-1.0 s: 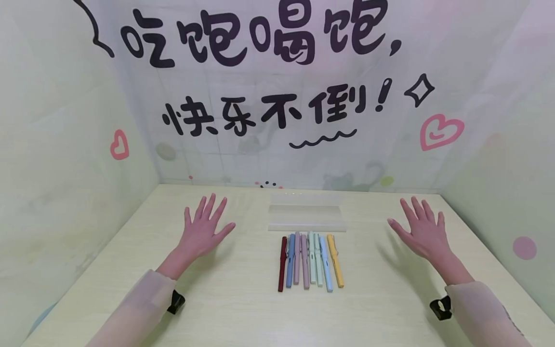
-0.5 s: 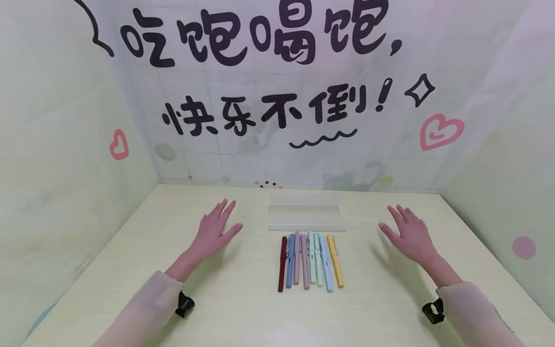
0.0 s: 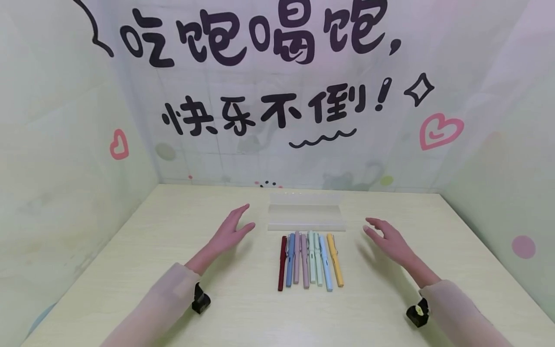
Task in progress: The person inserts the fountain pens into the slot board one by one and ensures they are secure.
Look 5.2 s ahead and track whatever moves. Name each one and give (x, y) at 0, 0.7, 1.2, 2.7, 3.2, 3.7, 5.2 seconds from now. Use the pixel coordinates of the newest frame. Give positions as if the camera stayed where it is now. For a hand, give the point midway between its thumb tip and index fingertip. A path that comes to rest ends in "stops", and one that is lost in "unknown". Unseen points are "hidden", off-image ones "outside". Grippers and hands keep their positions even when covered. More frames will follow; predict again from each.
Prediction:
yellow fountain pen: (336, 260) (336, 260) (336, 261) (343, 252) (344, 237) (347, 219) (344, 199)
left hand: (244, 213) (259, 209) (264, 206) (267, 199) (265, 194) stops
right hand: (358, 223) (330, 238) (322, 238) (328, 224) (332, 211) (338, 193) (337, 178)

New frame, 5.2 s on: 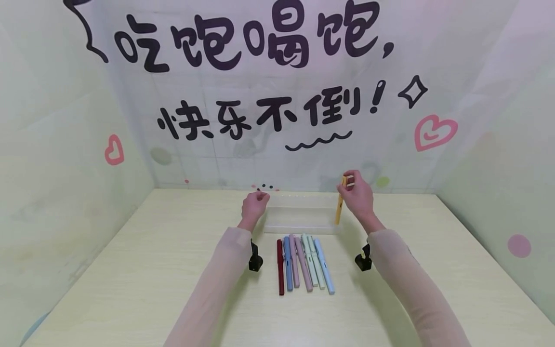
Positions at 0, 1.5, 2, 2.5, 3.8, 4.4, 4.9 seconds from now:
right hand: (333, 180) (332, 185) (331, 186) (330, 187) (332, 188) (313, 227) (309, 242)

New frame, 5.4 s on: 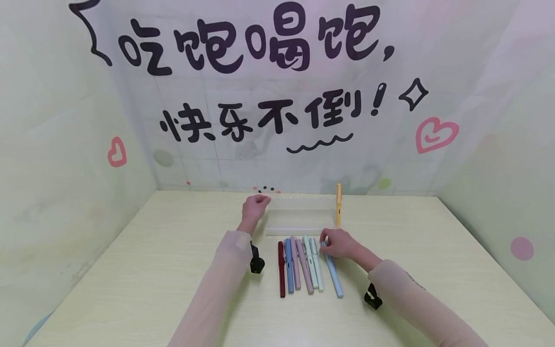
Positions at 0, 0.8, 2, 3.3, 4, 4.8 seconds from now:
light blue fountain pen: (333, 270) (333, 269) (330, 242) (336, 202) (334, 205) (334, 206)
right hand: (314, 245) (312, 244) (317, 215) (333, 178) (330, 185) (327, 186)

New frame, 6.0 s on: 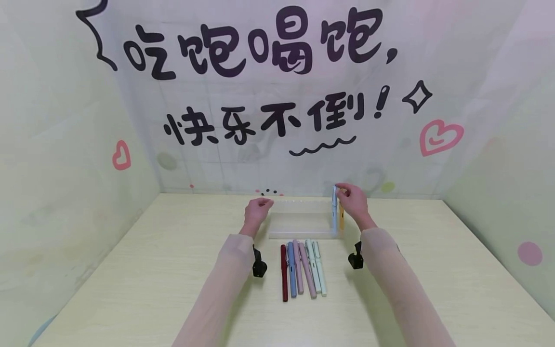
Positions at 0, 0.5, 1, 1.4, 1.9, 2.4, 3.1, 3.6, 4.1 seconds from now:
pale mint fountain pen: (320, 268) (320, 268) (320, 268) (320, 268) (320, 268) (320, 268) (325, 275) (328, 272) (329, 253)
right hand: (328, 188) (328, 188) (329, 190) (327, 204) (316, 228) (309, 244) (307, 250) (310, 243) (315, 226)

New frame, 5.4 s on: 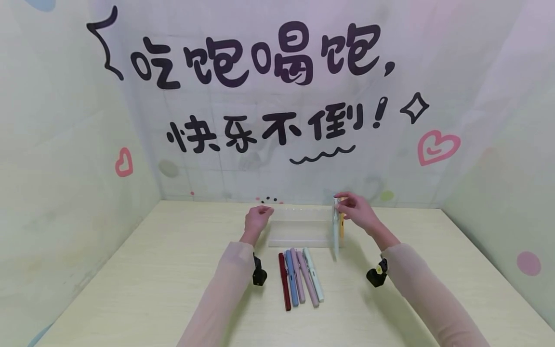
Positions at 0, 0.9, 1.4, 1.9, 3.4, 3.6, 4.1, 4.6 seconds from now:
pale mint fountain pen: (336, 228) (331, 214) (330, 216) stops
right hand: (327, 201) (328, 192) (324, 197) (321, 199) (320, 199) (320, 200) (321, 198) (315, 220)

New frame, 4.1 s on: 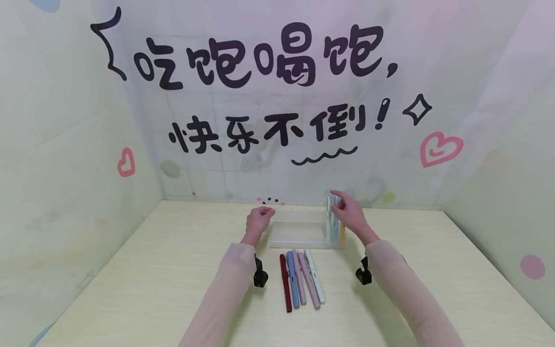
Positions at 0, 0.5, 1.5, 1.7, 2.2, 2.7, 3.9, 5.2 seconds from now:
pale mint fountain pen: (316, 276) (316, 276) (316, 276) (316, 276) (316, 276) (324, 280) (327, 266) (331, 227)
right hand: (323, 199) (317, 221) (309, 250) (305, 252) (297, 255) (306, 258) (312, 239) (328, 200)

